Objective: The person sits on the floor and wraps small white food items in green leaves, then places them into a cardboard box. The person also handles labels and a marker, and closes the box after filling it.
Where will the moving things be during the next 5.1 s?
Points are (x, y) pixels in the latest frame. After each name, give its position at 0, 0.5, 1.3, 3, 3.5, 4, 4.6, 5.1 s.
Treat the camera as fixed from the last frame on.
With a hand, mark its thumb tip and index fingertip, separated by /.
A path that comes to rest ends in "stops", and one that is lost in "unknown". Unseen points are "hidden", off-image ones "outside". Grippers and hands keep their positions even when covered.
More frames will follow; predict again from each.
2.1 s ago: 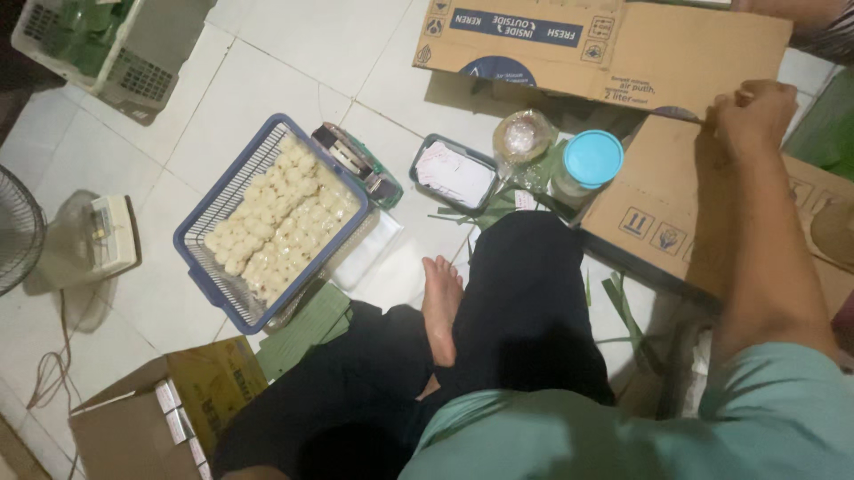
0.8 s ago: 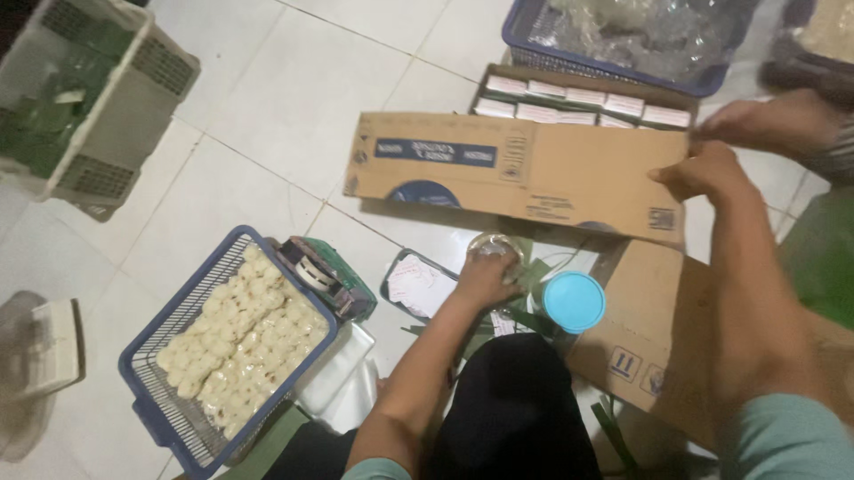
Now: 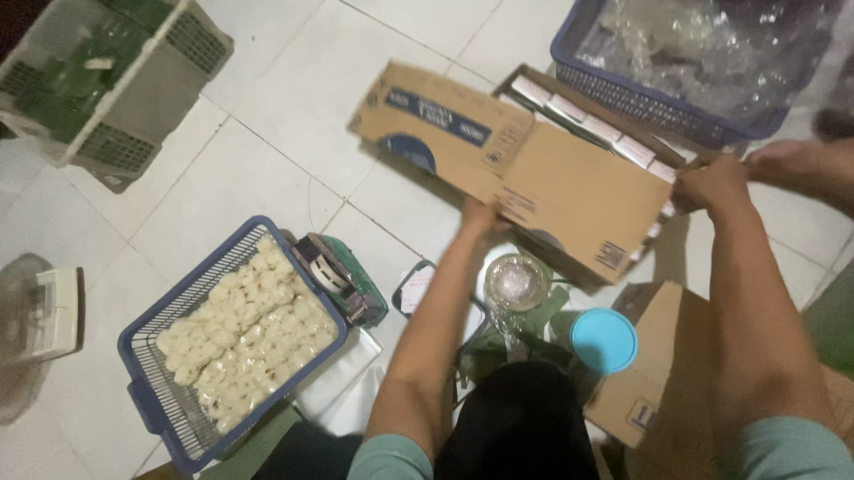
cardboard carton with blue print: (514, 171) (480, 157) (487, 160) (473, 166) (459, 167) (561, 176) (491, 248) (488, 270)
shallow cardboard box full of wrapped packets: (587, 149) (540, 178) (522, 189) stops
jar with light blue lid: (599, 343) (599, 343) (570, 362) hidden hidden hidden hidden hidden
left hand: (504, 195)/(489, 176) (479, 244)/(466, 250) (449, 224)/(450, 212) (447, 239)/(430, 236) (445, 237)/(457, 232) (541, 279)/(555, 288) (522, 213)/(543, 206) (473, 206)/(495, 202)
right hand: (666, 177)/(673, 179) (597, 259)/(604, 265) (561, 387)/(554, 329) unknown

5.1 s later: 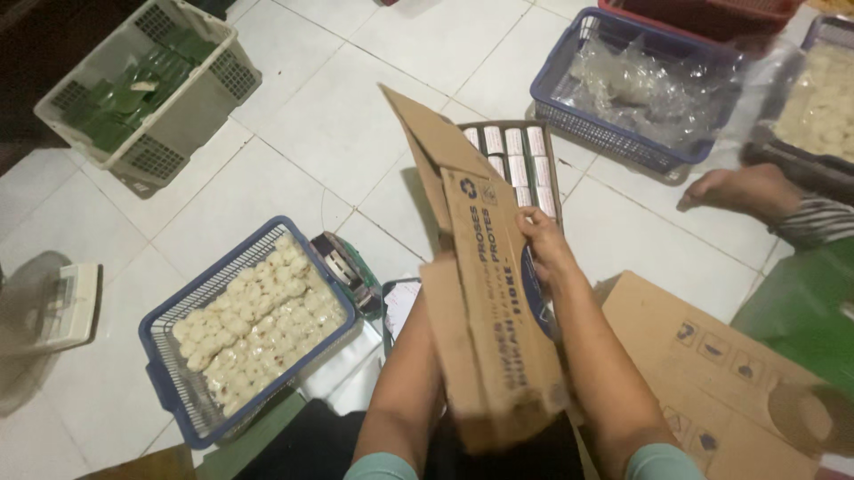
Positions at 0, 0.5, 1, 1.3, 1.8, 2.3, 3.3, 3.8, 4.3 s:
cardboard carton with blue print: (480, 267) (511, 146) (497, 166) (507, 173) (511, 186) (515, 197) (522, 194) (532, 191) (535, 208)
left hand: (468, 212)/(486, 210) (407, 157)/(422, 168) (422, 203)/(434, 210) (432, 223)/(446, 225) (489, 280)/(489, 272) (501, 273)/(495, 276) (454, 284)/(445, 269) (471, 288)/(475, 276) (475, 285)/(474, 277)
right hand: (518, 208)/(514, 208) (594, 126)/(592, 143) (561, 147)/(553, 152) (574, 185)/(561, 196) (578, 238)/(569, 243) (578, 233)/(567, 240) (499, 244)/(497, 241) (496, 287)/(487, 279) (495, 291)/(488, 289)

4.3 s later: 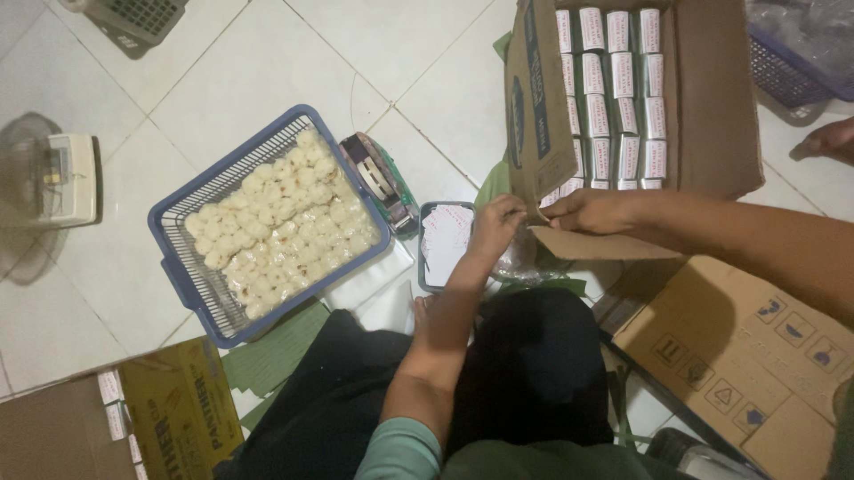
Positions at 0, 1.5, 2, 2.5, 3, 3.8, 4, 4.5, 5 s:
cardboard carton with blue print: (624, 127) (623, 124) (614, 101) (595, 106) (604, 106) (603, 122) (599, 120) (594, 120) (585, 132)
left hand: (525, 212)/(526, 203) (508, 231)/(546, 183) (547, 193)/(519, 132) (538, 178)/(531, 147) outside (599, 64)/(598, 66) (649, 109)/(657, 93) (476, 219)/(476, 210) (524, 232)/(509, 211)
right hand: (551, 223)/(538, 218) (736, 171)/(726, 170) (726, 170)/(725, 160) (563, 145)/(589, 100) (578, 8)/(590, 11) (508, 32)/outside (527, 49)/outside (740, 181)/(769, 154) (635, 206)/(678, 167)

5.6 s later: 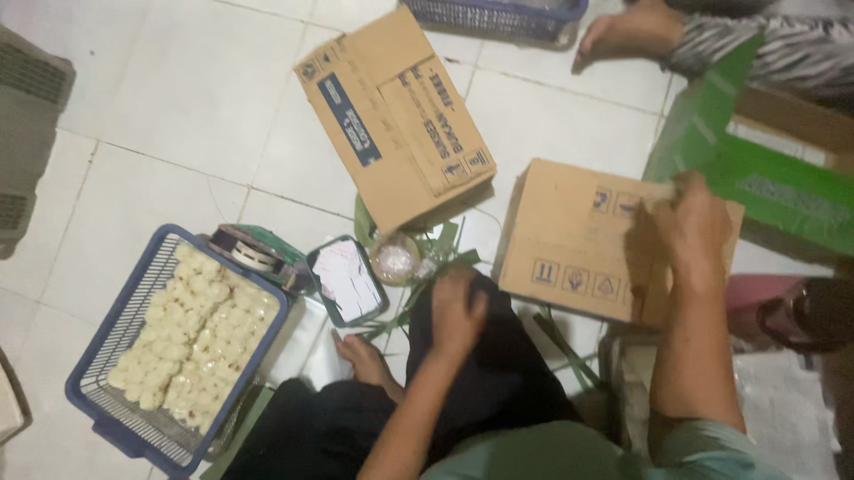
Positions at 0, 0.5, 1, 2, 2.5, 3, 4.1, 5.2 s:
brown tape roll: (683, 203) (512, 114) (506, 126) stops
small dark tray of paper labels: (348, 280) (348, 280) (348, 280) (348, 280) (354, 276) (359, 282) (372, 283) (385, 290)
left hand: (475, 291)/(464, 269) (483, 289)/(480, 273) (485, 284)/(480, 269) (356, 368)/(354, 355) (346, 315)/(337, 296) (359, 315)/(339, 291) (410, 304)/(403, 301) (412, 311)/(377, 291)
right hand: (661, 196)/(679, 177) (495, 129)/(493, 113) (497, 113)/(498, 91) (379, 283)/(383, 274) (353, 295)/(356, 248) (367, 283)/(370, 263) (360, 287)/(350, 286) (370, 277)/(361, 276)

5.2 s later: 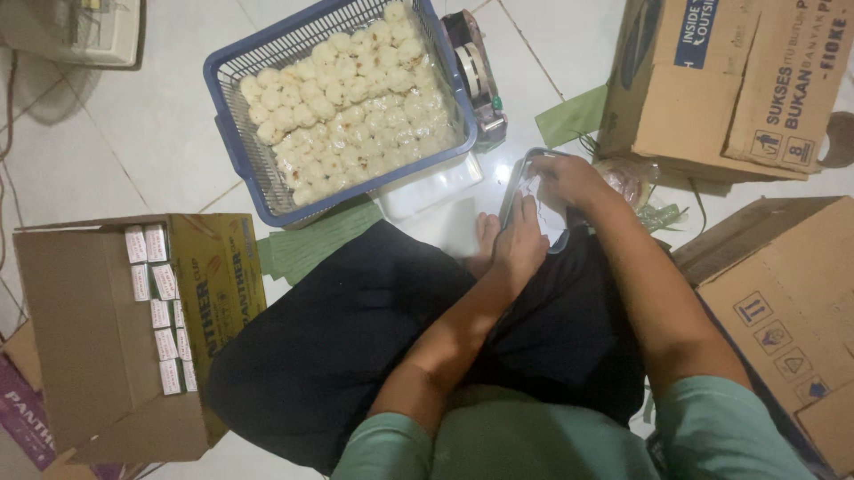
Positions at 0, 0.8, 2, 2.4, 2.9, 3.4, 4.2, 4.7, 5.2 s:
small dark tray of paper labels: (539, 203) (542, 207) (544, 212) (546, 211) (540, 209) (537, 205) (487, 241) (490, 249) (493, 249)
left hand: (546, 240)/(528, 197) (552, 249)/(541, 218) (557, 238)/(556, 218) (555, 238)/(557, 223) (548, 238)/(549, 220) (517, 204)/(506, 190) (464, 281)/(475, 235) (467, 292)/(474, 245) (473, 291)/(481, 253)
right hand: (538, 180)/(527, 171) (541, 198)/(528, 180) (550, 183)/(556, 177) (558, 188)/(562, 182) (576, 186)/(561, 169) (558, 210)/(573, 203) (507, 287)/(501, 250) (496, 292)/(494, 252) (504, 250)/(506, 241)

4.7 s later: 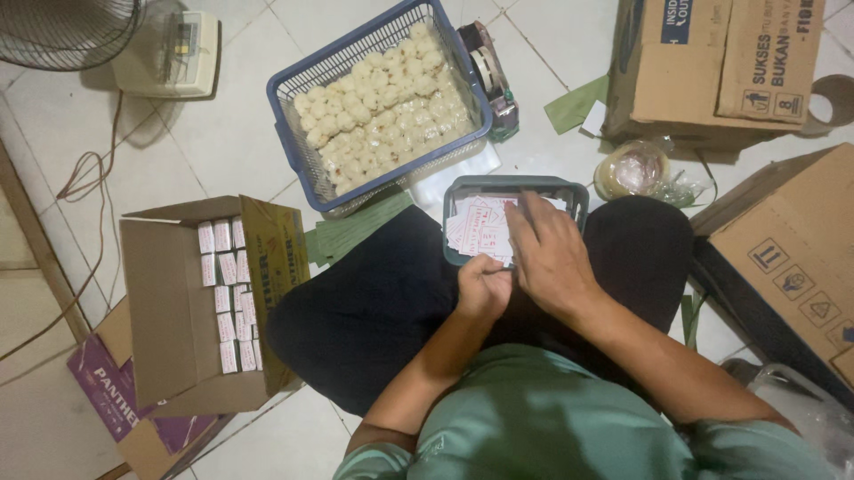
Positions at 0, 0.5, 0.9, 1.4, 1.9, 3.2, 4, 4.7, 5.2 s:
small dark tray of paper labels: (512, 223) (515, 223) (509, 226) (534, 191) (538, 179) (540, 171) stops
black marker pen: hidden hidden hidden hidden (566, 160) (558, 172) (632, 230) outside outside
left hand: (494, 263)/(497, 222) (500, 263)/(505, 230) (496, 246)/(521, 238) (522, 204)/(526, 190) (528, 187)/(530, 184) (525, 221)/(528, 200) (578, 258)/(567, 258) (712, 291)/(695, 280) (716, 294)/(698, 283)
right hand: (517, 242)/(513, 203) (523, 214)/(525, 206) (524, 223)/(526, 220) (548, 186)/(553, 186) (574, 161)/(580, 148) (547, 186)/(542, 172) (605, 239)/(589, 239) (844, 193)/(851, 196) (837, 198)/(842, 201)

